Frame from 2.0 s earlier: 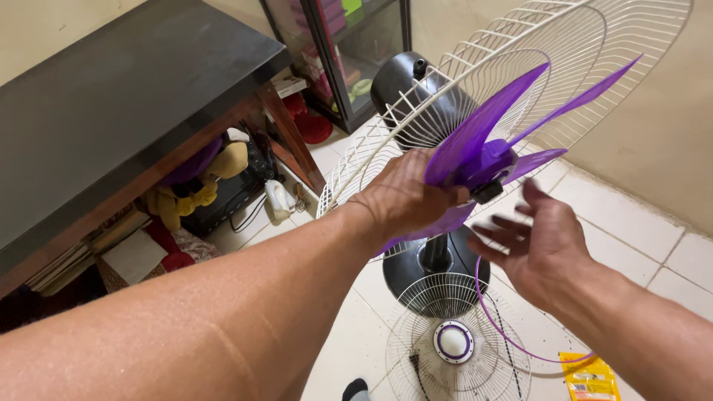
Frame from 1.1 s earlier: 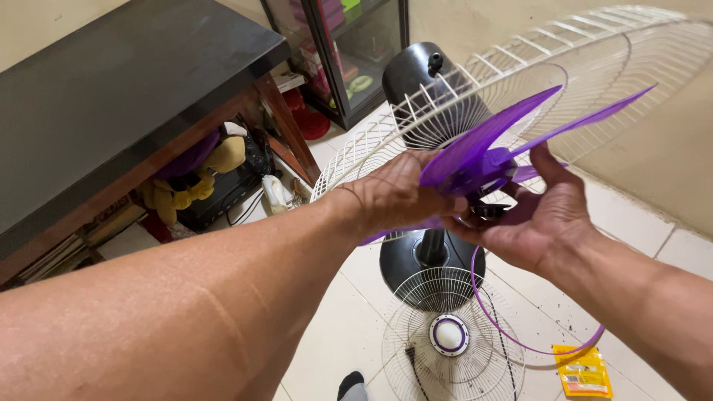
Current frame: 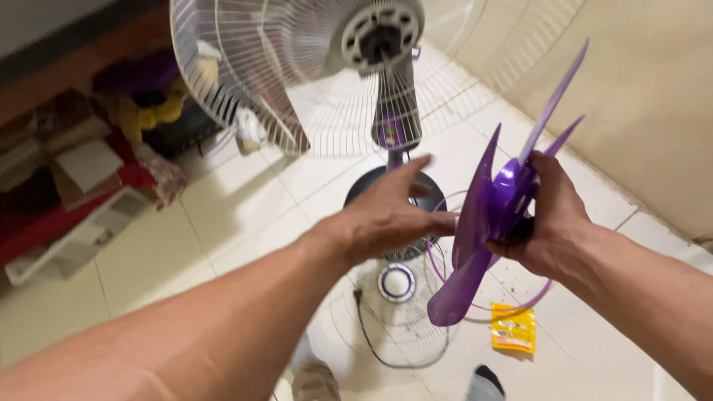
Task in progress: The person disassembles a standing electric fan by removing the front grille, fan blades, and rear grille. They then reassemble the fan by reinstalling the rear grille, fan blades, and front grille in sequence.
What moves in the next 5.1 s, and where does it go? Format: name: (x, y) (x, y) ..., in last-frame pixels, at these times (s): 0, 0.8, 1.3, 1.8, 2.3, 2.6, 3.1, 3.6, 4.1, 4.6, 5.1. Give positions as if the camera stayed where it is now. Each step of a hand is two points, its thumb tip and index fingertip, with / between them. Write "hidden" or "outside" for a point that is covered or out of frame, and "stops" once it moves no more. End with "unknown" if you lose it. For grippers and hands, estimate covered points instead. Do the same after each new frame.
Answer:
purple five-blade fan propeller: (502, 200) (413, 272) (409, 291) (318, 234) stops
white wire rear grille: (379, 36) (379, 36) (379, 36) (379, 36) (379, 36) (379, 36) (379, 36) (379, 36) outside outside outside
black blade retaining cap: (520, 232) (483, 292) (449, 303) stops
black grille locking ring nut: (380, 43) (380, 43) (380, 43) (380, 43) (380, 43) (380, 43) (380, 43) (380, 43) (380, 43) outside (431, 18)
left hand: (465, 231)/(428, 159) (385, 269)/(392, 276) (377, 286)/(377, 290) (372, 274)/(367, 273) (382, 267)/(376, 269) (382, 252)/(377, 256) (415, 44)/(359, 44) outside outside (283, 3)/outside (263, 19)/outside
right hand: (532, 159)/(507, 179) (488, 271)/(485, 269) (446, 289)/(455, 289) (450, 282)/(456, 278) (456, 274)/(459, 274) (471, 254)/(475, 252) (626, 53)/(614, 60) outside/(594, 20) (461, 2)/(472, 32) (421, 27)/outside (452, 16)/(458, 32)

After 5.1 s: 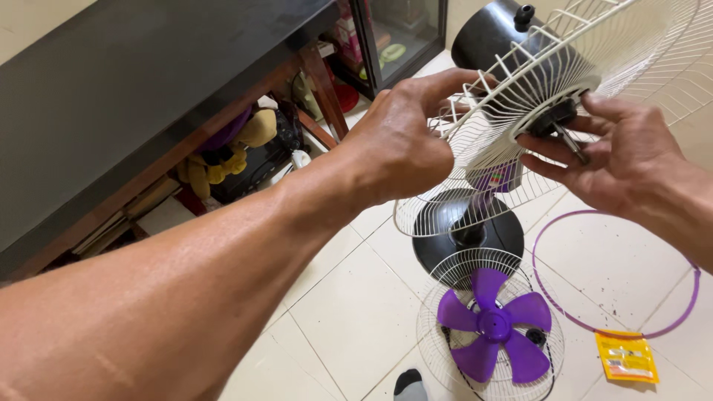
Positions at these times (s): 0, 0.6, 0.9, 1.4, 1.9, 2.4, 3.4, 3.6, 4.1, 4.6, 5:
white wire rear grille: (551, 111) (546, 102) (548, 102) (536, 104) (546, 99) (535, 94) (537, 92) (535, 92) (538, 97) (536, 95) (536, 109)
black grille locking ring nut: (554, 117) (553, 115) (554, 118) (538, 119) (548, 118) (547, 108) (543, 99) (543, 100) (546, 105) (544, 104) (557, 129)
left hand: (427, 154)/(490, 73) (423, 160)/(475, 80) (422, 162)/(475, 84) (439, 159)/(477, 83) (462, 146)/(474, 93) (451, 121)/(436, 109) (437, 113)/(431, 102) (436, 113)/(432, 101) (440, 114)/(435, 104) (438, 110)/(433, 101) (426, 109)/(428, 104)
right hand: (565, 107)/(564, 112) (547, 110)/(553, 109) (550, 115)/(555, 114) (557, 108)/(550, 110) (565, 106)/(554, 110) (573, 102)/(541, 115) (558, 93)/(544, 104) (562, 100)/(541, 100) (575, 94)/(546, 124) (566, 93)/(548, 113) (554, 98)/(543, 106)

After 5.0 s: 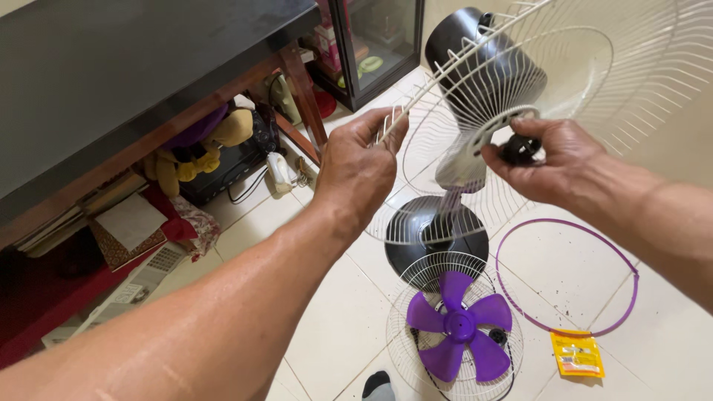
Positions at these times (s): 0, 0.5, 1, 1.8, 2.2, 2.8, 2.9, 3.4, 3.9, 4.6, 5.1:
white wire rear grille: (504, 130) (548, 235) (498, 331) (491, 390) stops
black grille locking ring nut: (519, 148) (589, 256) (588, 344) (507, 356) (482, 360) stops
small black oscillation knob: (486, 21) (486, 21) (486, 21) (486, 21) (486, 21) (486, 21) (486, 21) (453, 34) outside (526, 291) (466, 311)
left hand: (408, 122)/(410, 118) (447, 220)/(458, 206) (441, 309)/(433, 305) (409, 319)/(403, 322) (434, 261)/(419, 258) (487, 97)/(445, 75) (503, 95)/(463, 70) (488, 136)/(477, 93) (476, 126)/(476, 69) (443, 286)/(426, 256) (436, 312)/(425, 291)
right hand: (518, 122)/(509, 128) (582, 235)/(578, 249) (574, 333)/(583, 341) (518, 340)/(523, 344) (575, 295)/(579, 298) (576, 101)/(578, 96) (551, 81)/(551, 70) (476, 54)/(453, 42) outside (538, 285)/(536, 288) (475, 309)/(473, 314)

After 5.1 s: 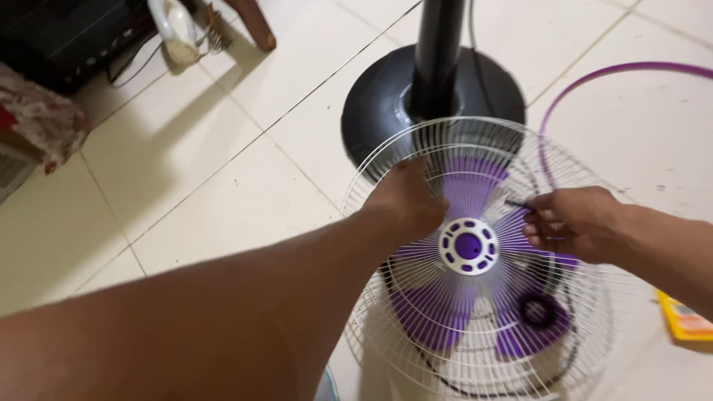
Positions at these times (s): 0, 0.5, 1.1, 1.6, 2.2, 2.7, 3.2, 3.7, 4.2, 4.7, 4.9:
white wire rear grille: (468, 246) (468, 246) (468, 246) (468, 246) (468, 246) (468, 246) (468, 246) (468, 246) (473, 270) (708, 169) hidden
black grille locking ring nut: (536, 311) (536, 311) (536, 311) (536, 311) (536, 311) (536, 311) (536, 311) (536, 311) (552, 316) outside hidden
small black oscillation knob: (518, 204) (551, 167) (551, 167) (551, 167) (551, 167) (551, 167) (551, 167) (551, 167) (551, 167) (551, 167) hidden
left hand: (449, 205)/(419, 158) (390, 67)/outside unknown
right hand: (538, 199)/(531, 212) outside/(686, 153) unknown

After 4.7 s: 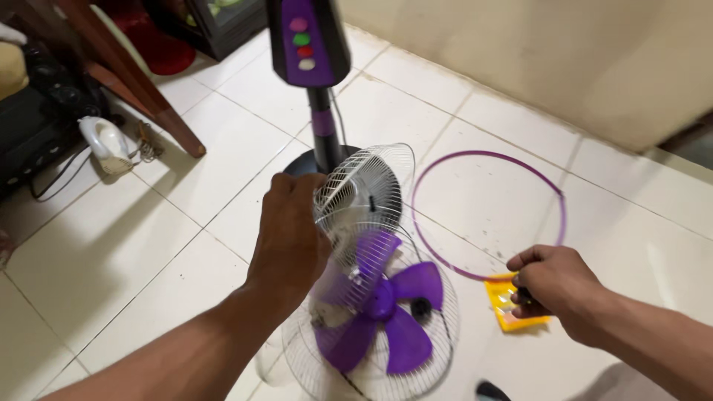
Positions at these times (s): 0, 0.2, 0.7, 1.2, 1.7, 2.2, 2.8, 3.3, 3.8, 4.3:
white wire rear grille: (351, 245) (378, 36) hidden hidden hidden hidden hidden hidden hidden hidden
black grille locking ring nut: (525, 297) (628, 272) hidden hidden hidden hidden hidden hidden hidden hidden
left hand: (308, 229)/(323, 182) (290, 169)/(370, 106) unknown
right hand: (521, 278)/(509, 273) (615, 252)/(587, 243) unknown

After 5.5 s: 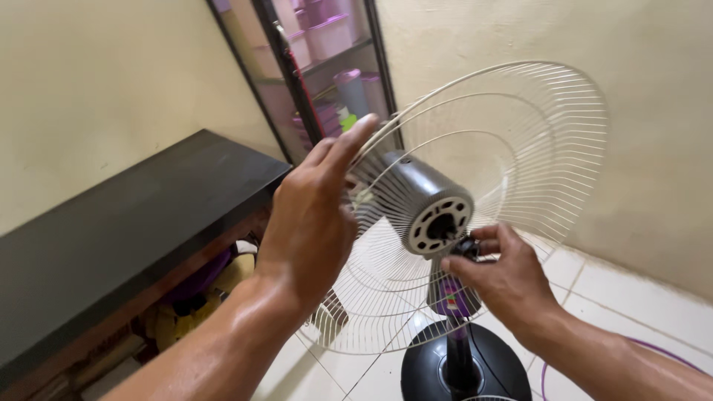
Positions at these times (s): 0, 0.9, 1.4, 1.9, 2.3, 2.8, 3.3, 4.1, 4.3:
white wire rear grille: (439, 225) (402, 197) (395, 201) (393, 204) (396, 202) (395, 211) stops
black grille locking ring nut: (465, 250) (466, 221) (443, 203) (430, 200) (431, 198) (433, 205) stops
left hand: (330, 193)/(373, 115) (308, 123)/(348, 63) (303, 124)/(331, 66) (307, 149)/(338, 85) (299, 140)/(323, 83) (306, 150)/(327, 87) stops
right hand: (446, 261)/(472, 242) (439, 224)/(475, 214) (425, 214)/(455, 203) (435, 185)/(430, 202) (418, 204)/(436, 207) (428, 195)/(423, 214) (439, 195)/(431, 219) (415, 204)/(424, 215) (414, 205)/(442, 204)

